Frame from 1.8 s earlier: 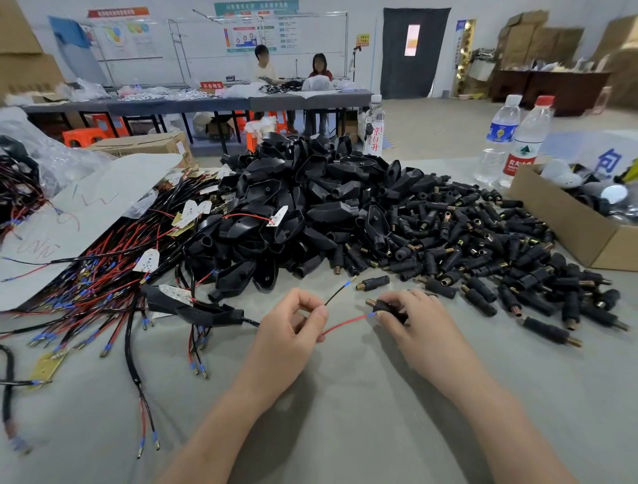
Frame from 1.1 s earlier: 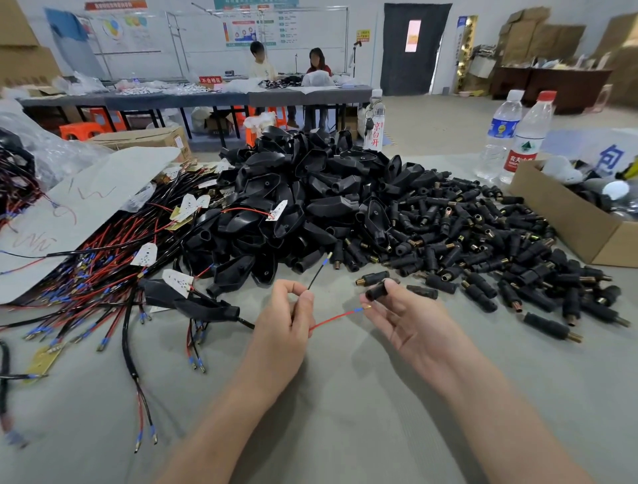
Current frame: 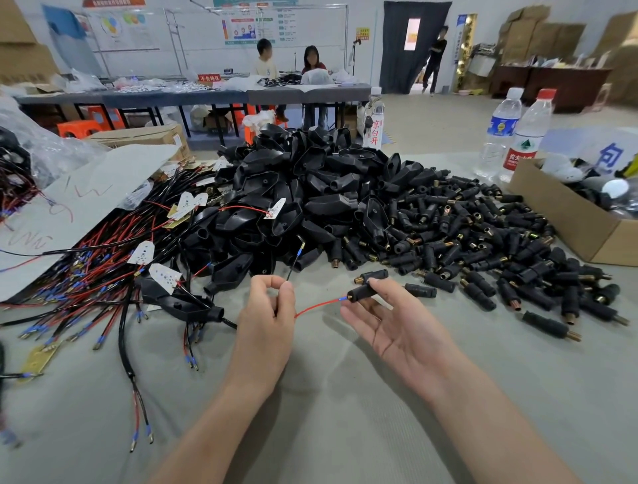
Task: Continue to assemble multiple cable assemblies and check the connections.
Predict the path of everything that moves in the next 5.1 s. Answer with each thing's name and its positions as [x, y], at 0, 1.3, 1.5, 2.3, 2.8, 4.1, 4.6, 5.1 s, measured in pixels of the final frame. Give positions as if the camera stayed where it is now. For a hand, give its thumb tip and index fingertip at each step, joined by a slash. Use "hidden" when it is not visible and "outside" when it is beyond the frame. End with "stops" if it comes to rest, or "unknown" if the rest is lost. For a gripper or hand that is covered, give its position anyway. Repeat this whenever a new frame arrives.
black lamp housing with LED board and red-black cable: [181, 302] [178, 308] [178, 309] [181, 309] [186, 313] [193, 310] [190, 310] [187, 311]
black cylindrical connector with brass tip: [362, 292] [328, 305] [340, 299] [345, 301] [355, 316] [357, 300] [354, 300] [351, 298]
left hand: [286, 281]/[289, 292] [285, 279]/[290, 284] [288, 278]/[294, 277] [292, 273]/[311, 308] [319, 305]/[324, 330] [333, 310]/[327, 319] [330, 314]/[326, 318] [328, 307]/[326, 314]
right hand: [363, 281]/[358, 290] [345, 289]/[327, 286] [359, 280]/[341, 276] [382, 272]/[365, 273] [379, 281]/[369, 283] [370, 294]/[369, 285] [368, 289]/[371, 280] [365, 289]/[367, 281]

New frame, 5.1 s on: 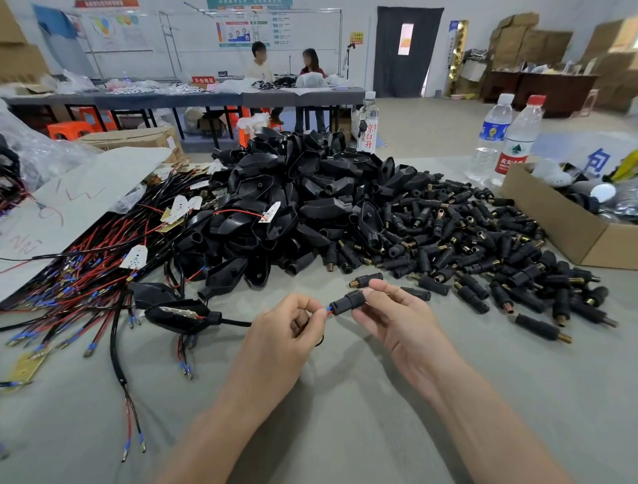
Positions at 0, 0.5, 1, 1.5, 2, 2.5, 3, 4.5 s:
black lamp housing with LED board and red-black cable: [181, 316] [181, 316] [184, 313] [183, 314] [183, 311] [185, 308] [187, 309] [208, 318]
black cylindrical connector with brass tip: [347, 302] [348, 297] [349, 296] [342, 297] [344, 294] [340, 293] [340, 297] [334, 297]
left hand: [324, 311]/[322, 318] [324, 304]/[318, 305] [326, 304]/[320, 306] [324, 308]/[323, 309] [324, 304]/[324, 305] [317, 306]/[318, 306] [332, 312]/[336, 301] [323, 310]/[324, 300]
right hand: [360, 293]/[363, 285] [364, 289]/[370, 282] [363, 290]/[367, 281] [358, 289]/[356, 278] [364, 288]/[360, 273] [358, 286]/[355, 271] [372, 274]/[360, 268] [410, 262]/[406, 254]

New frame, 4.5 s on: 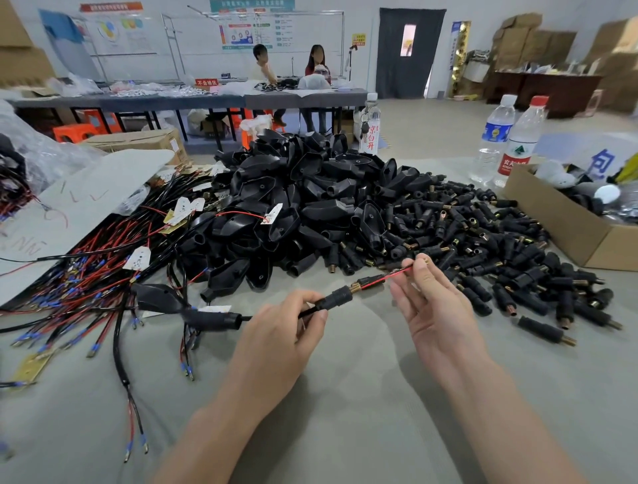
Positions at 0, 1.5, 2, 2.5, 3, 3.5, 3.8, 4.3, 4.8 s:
black lamp housing with LED board and red-black cable: [210, 319] [220, 325] [223, 335] [292, 321] [296, 325] [294, 323] [298, 326] [313, 324] [313, 325]
black cylindrical connector with brass tip: [336, 298] [338, 302] [340, 301] [348, 297] [336, 305] [344, 297] [336, 305] [367, 293] [370, 296]
left hand: [325, 312]/[326, 302] [321, 310]/[320, 315] [321, 314]/[318, 309] [312, 312]/[313, 312] [319, 314]/[320, 313] [314, 315]/[317, 312] [317, 317]/[321, 314] [302, 311]/[307, 308] [299, 317]/[304, 322]
right hand: [412, 264]/[408, 255] [351, 286]/[342, 292] [353, 287]/[344, 284] [357, 284]/[351, 278] [344, 293]/[338, 285] [354, 289]/[347, 280] [342, 295]/[336, 286] [376, 283]/[367, 274] [378, 285]/[368, 276]

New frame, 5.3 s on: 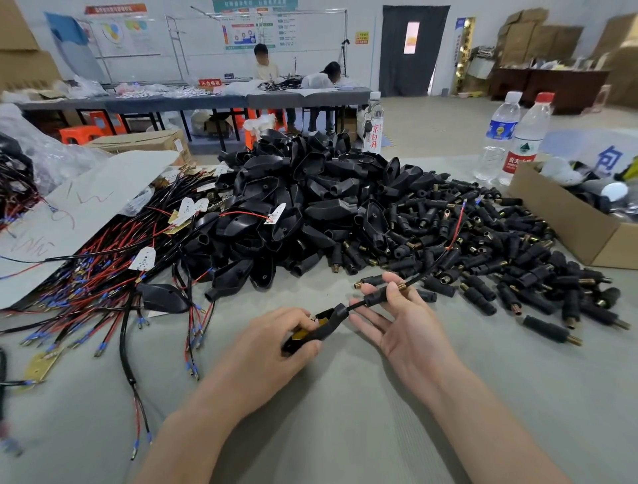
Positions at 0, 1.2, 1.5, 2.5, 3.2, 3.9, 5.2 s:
black lamp housing with LED board and red-black cable: [312, 330] [316, 309] [314, 306] [315, 309] [321, 302] [337, 312] [326, 304]
black cylindrical connector with brass tip: [377, 296] [397, 286] [395, 284] [409, 291] [395, 284] [406, 296] [374, 282]
left hand: [322, 343]/[319, 331] [310, 323]/[316, 314] [306, 322]/[311, 313] [305, 323]/[310, 315] [316, 315]/[320, 310] [328, 326]/[332, 321] [320, 316]/[322, 311]
right hand: [385, 284]/[375, 275] [418, 270]/[414, 268] [433, 262]/[424, 279] [472, 260]/[462, 269] [422, 267]/[418, 269] [465, 265]/[452, 279] [390, 274]/[384, 262]

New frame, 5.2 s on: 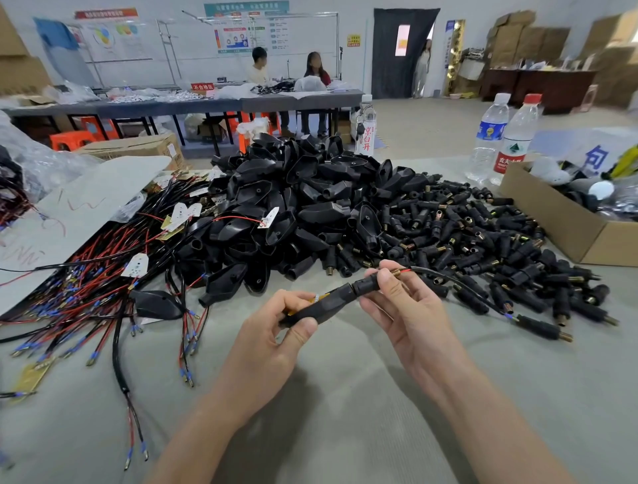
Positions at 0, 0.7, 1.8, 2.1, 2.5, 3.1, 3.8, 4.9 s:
black lamp housing with LED board and red-black cable: [319, 307] [318, 305] [316, 310] [317, 310] [325, 303] [317, 315] [313, 321] [310, 320]
black cylindrical connector with brass tip: [367, 284] [363, 288] [351, 296] [351, 296] [361, 296] [351, 300] [344, 304] [342, 305]
left hand: [313, 319]/[315, 315] [307, 316]/[317, 303] [313, 319]/[324, 306] [314, 321]/[329, 310] [317, 311]/[324, 295] [308, 322]/[323, 301] [308, 327]/[315, 315] [294, 304]/[310, 300]
right hand: [382, 276]/[376, 264] [377, 278]/[370, 270] [368, 279]/[352, 280] [366, 280]/[349, 280] [365, 281]/[344, 285] [356, 287]/[342, 292] [348, 292]/[338, 295] [347, 293]/[334, 296]

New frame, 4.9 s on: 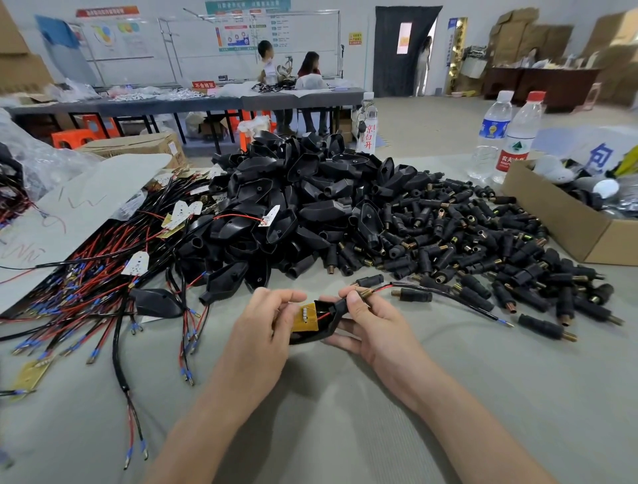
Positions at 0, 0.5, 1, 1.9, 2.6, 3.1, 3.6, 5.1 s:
black lamp housing with LED board and red-black cable: [310, 319] [315, 311] [315, 301] [304, 306] [304, 312] [296, 310] [305, 313] outside
black cylindrical connector with brass tip: [343, 304] [356, 298] [351, 291] [343, 295] [341, 299] [333, 299] [343, 302] hidden
left hand: [295, 303]/[310, 299] [300, 321]/[317, 295] [293, 293]/[300, 308] [291, 298]/[303, 287] [295, 303]/[301, 296] [284, 300]/[293, 294] [287, 306]/[300, 300] outside
right hand: [347, 292]/[334, 295] [359, 285]/[345, 287] [358, 283]/[344, 277] [369, 277]/[343, 278] [374, 278]/[358, 280] [380, 272]/[364, 279] [387, 274]/[371, 281] [21, 371]/[9, 385]

